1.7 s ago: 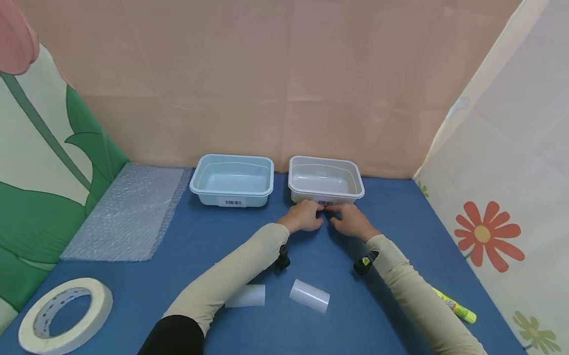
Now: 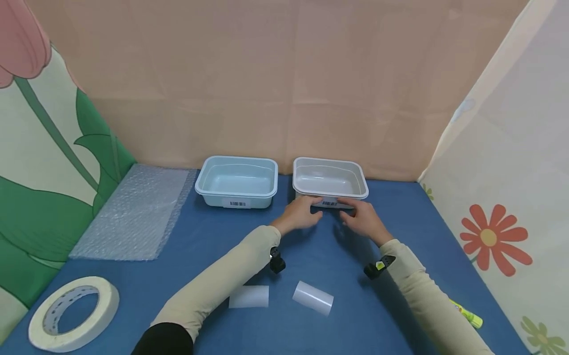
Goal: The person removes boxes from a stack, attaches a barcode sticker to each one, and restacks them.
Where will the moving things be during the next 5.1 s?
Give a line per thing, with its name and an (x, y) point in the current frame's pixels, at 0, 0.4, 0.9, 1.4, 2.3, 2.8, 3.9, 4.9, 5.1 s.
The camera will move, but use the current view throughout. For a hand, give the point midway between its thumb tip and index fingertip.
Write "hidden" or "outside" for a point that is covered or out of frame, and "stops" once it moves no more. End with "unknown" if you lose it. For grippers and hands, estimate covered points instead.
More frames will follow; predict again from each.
white plastic box: (330, 181) (330, 181) (330, 181) (330, 181) (330, 181) (330, 181) (330, 184) (261, 148) (246, 155)
left hand: (320, 205) (323, 207) (311, 205) (284, 223) (249, 235) (203, 186) stops
right hand: (335, 207) (331, 208) (347, 208) (339, 218) (308, 239) (322, 226) (353, 197) (289, 165) (275, 170)

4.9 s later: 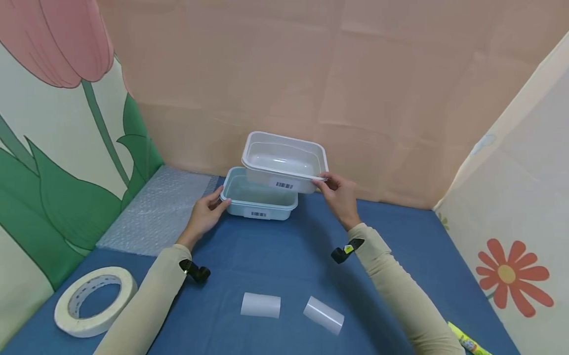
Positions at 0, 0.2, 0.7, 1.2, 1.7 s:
white plastic box: (284, 162) (270, 167) (259, 179) stops
right hand: (310, 180) (296, 184) (282, 196) stops

